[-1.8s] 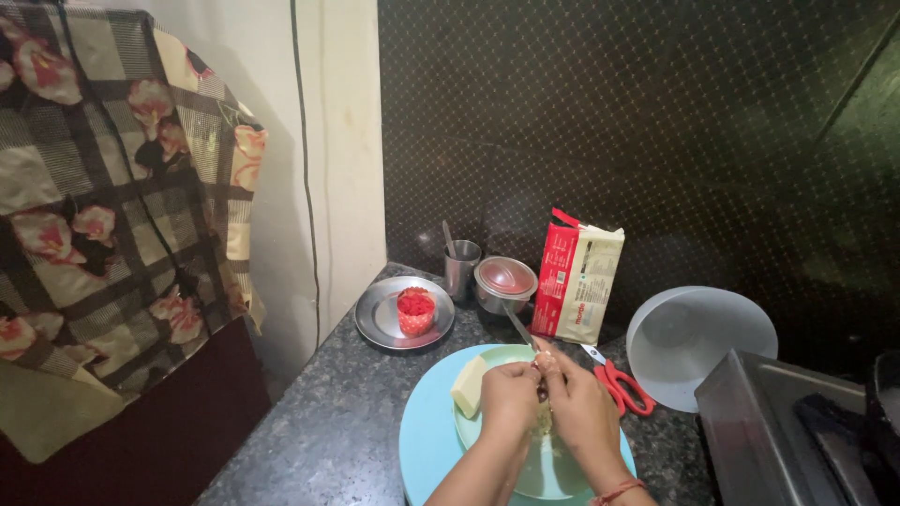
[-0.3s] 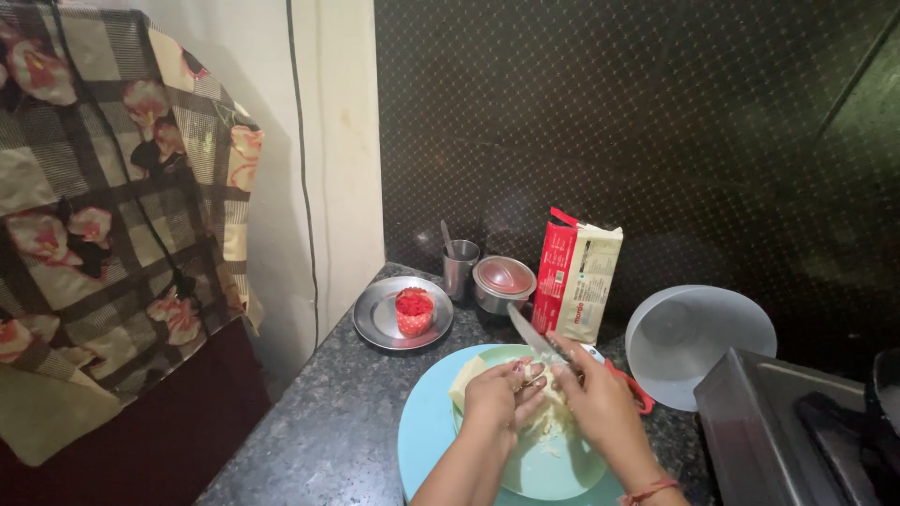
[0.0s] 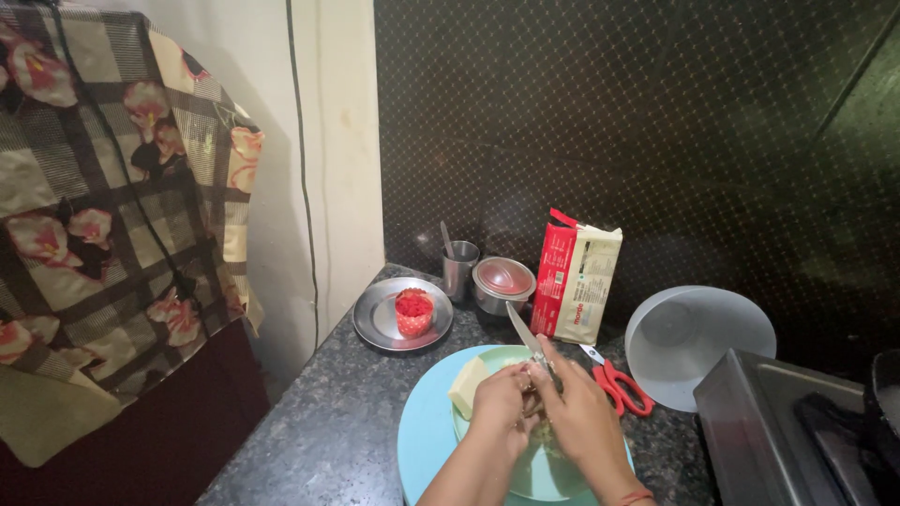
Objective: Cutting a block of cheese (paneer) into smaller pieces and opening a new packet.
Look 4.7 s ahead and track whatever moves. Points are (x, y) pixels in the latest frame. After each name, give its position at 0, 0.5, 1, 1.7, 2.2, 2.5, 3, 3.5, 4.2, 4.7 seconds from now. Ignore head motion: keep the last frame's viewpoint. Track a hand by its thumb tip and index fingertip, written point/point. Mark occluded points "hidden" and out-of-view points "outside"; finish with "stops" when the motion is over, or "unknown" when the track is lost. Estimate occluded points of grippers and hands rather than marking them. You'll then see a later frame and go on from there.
knife with teal handle: (547, 365) (547, 355) (545, 356) (550, 353) (544, 359) (563, 365) (565, 362) (578, 371) (564, 372) (548, 363)
left hand: (528, 375)/(539, 362) (533, 361)/(548, 354) (535, 362)/(551, 354) (544, 363)/(561, 358) (534, 362)/(554, 367) (529, 376)/(524, 368) (520, 380)/(519, 365) (523, 381)/(525, 365) (524, 380)/(526, 366) (531, 374)/(530, 362)
right hand: (536, 368)/(544, 337) (543, 366)/(552, 332) (547, 362)/(544, 334) (550, 359)/(551, 337) (544, 362)/(539, 340) (544, 371)/(554, 354) (566, 357)/(564, 358) (553, 370)/(575, 383) (550, 372)/(560, 340) (545, 369)/(556, 337)

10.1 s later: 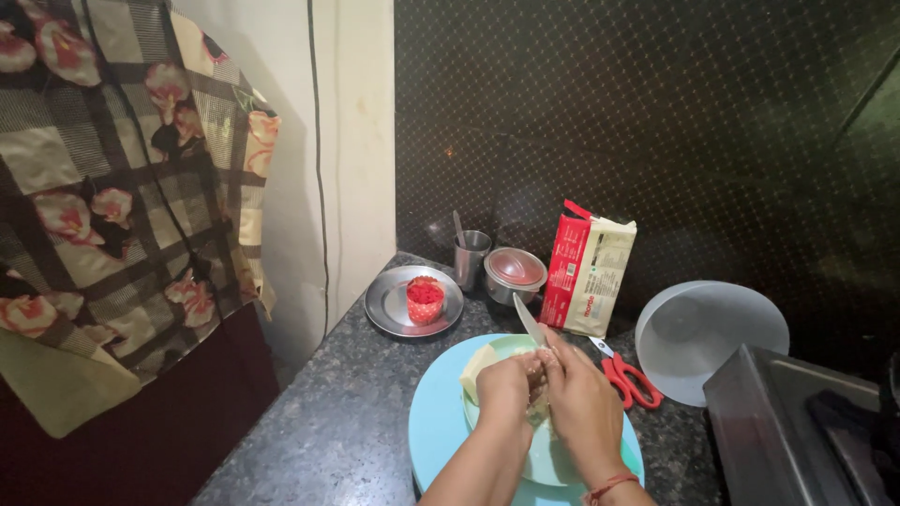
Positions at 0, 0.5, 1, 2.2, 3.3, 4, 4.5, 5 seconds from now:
knife with teal handle: (547, 350) (562, 358) (561, 358) (578, 358) (578, 350) (552, 368) (501, 320) (519, 327)
left hand: (533, 361)/(544, 354) (533, 349)/(525, 343) (512, 357)/(518, 344) (527, 356)/(527, 351) (559, 374)/(550, 404) (547, 384)/(538, 413) (522, 343)/(523, 346) (533, 335)/(542, 346)
right hand: (548, 355)/(543, 328) (560, 379)/(547, 343) (542, 363)/(548, 336) (561, 361)/(576, 349) (582, 331)/(581, 338) (612, 332)/(599, 338) (563, 399)/(549, 381) (551, 351)/(555, 339)

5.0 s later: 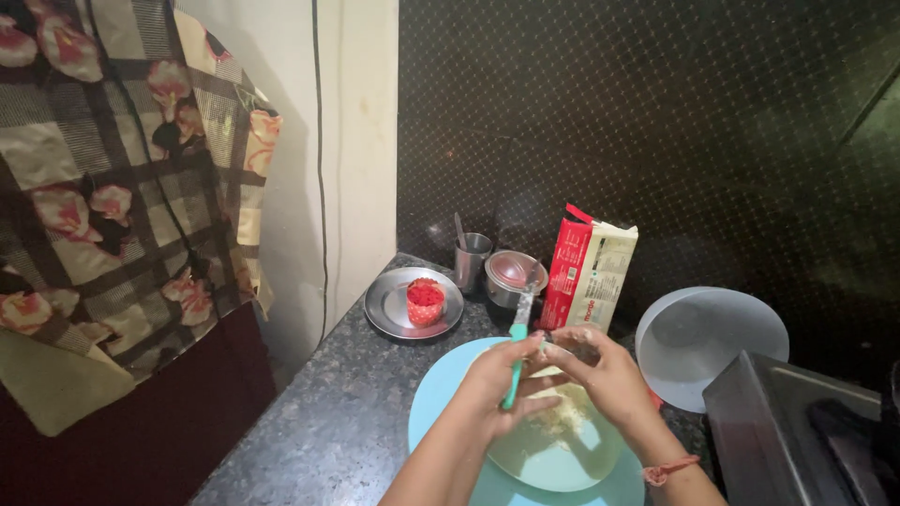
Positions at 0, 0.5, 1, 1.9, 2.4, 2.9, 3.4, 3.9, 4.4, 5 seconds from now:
knife with teal handle: (522, 327) (514, 327) (523, 329) (526, 344) (527, 345) (514, 335) (525, 330) (526, 334) (519, 332) (508, 329)
left hand: (535, 335)/(544, 347) (533, 340)/(545, 342) (535, 343)/(552, 338) (530, 355)/(554, 360) (533, 359)/(551, 366) (532, 357)/(545, 356) (547, 371)/(548, 357) (545, 364)/(553, 356) (544, 353)/(550, 346) (529, 351)/(537, 342)
right hand: (553, 353)/(556, 341) (566, 353)/(574, 352) (544, 360)/(542, 346) (561, 348)/(556, 345) (556, 357)/(544, 356) (577, 358)/(577, 351) (586, 381)/(568, 362) (558, 372)/(555, 357) (561, 365)/(567, 347) (571, 392)/(569, 374)

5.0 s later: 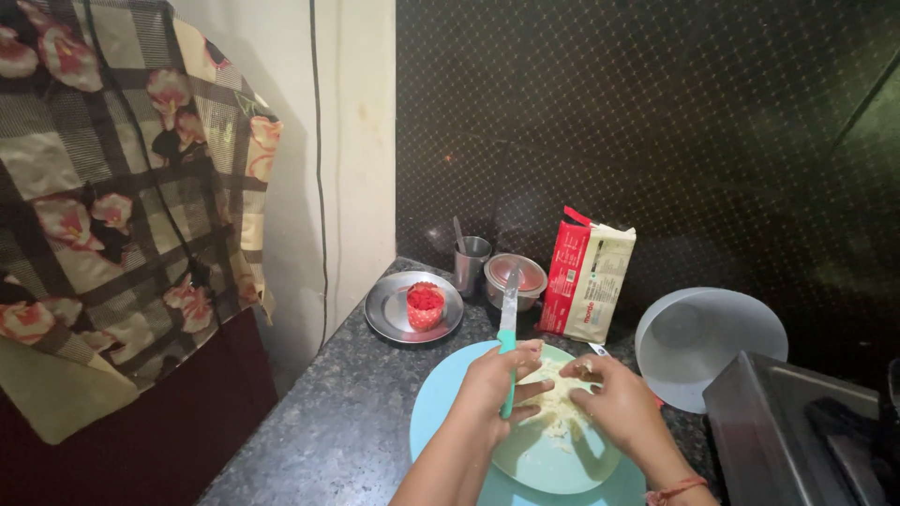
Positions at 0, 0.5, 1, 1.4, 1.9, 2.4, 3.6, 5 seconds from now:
knife with teal handle: (508, 332) (506, 330) (520, 331) (522, 334) (598, 347) (623, 394) (632, 379) (628, 384)
left hand: (529, 353)/(537, 344) (529, 347)/(537, 341) (542, 365)/(547, 354) (542, 371)/(540, 361) (519, 369)/(505, 353) (482, 352)/(474, 339) (495, 360)/(489, 348) (483, 360)/(487, 349)
right hand: (572, 394)/(570, 375) (586, 352)/(572, 369) (573, 377)/(572, 374) (577, 397)/(561, 366) (595, 354)/(590, 353) (634, 401)/(620, 390) (634, 387)/(614, 374) (625, 389)/(614, 375)

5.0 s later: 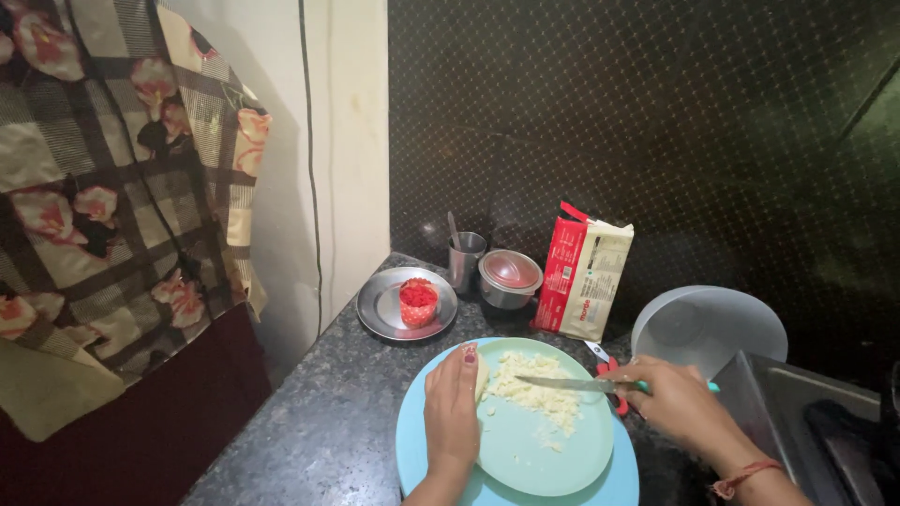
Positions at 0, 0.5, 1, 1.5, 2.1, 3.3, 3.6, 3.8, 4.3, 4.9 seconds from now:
knife with teal handle: (619, 387) (621, 390) (610, 389) (603, 369) (634, 378) (600, 384) (596, 385) (590, 391) (614, 408) (622, 379)
right hand: (616, 391)/(605, 377) (622, 401)/(610, 385) (608, 393)/(592, 379) (603, 379)/(591, 360) (637, 385)/(633, 372) (598, 389)/(593, 381) (598, 392)/(582, 375) (591, 397)/(573, 378) (612, 409)/(603, 402) (625, 384)/(618, 371)

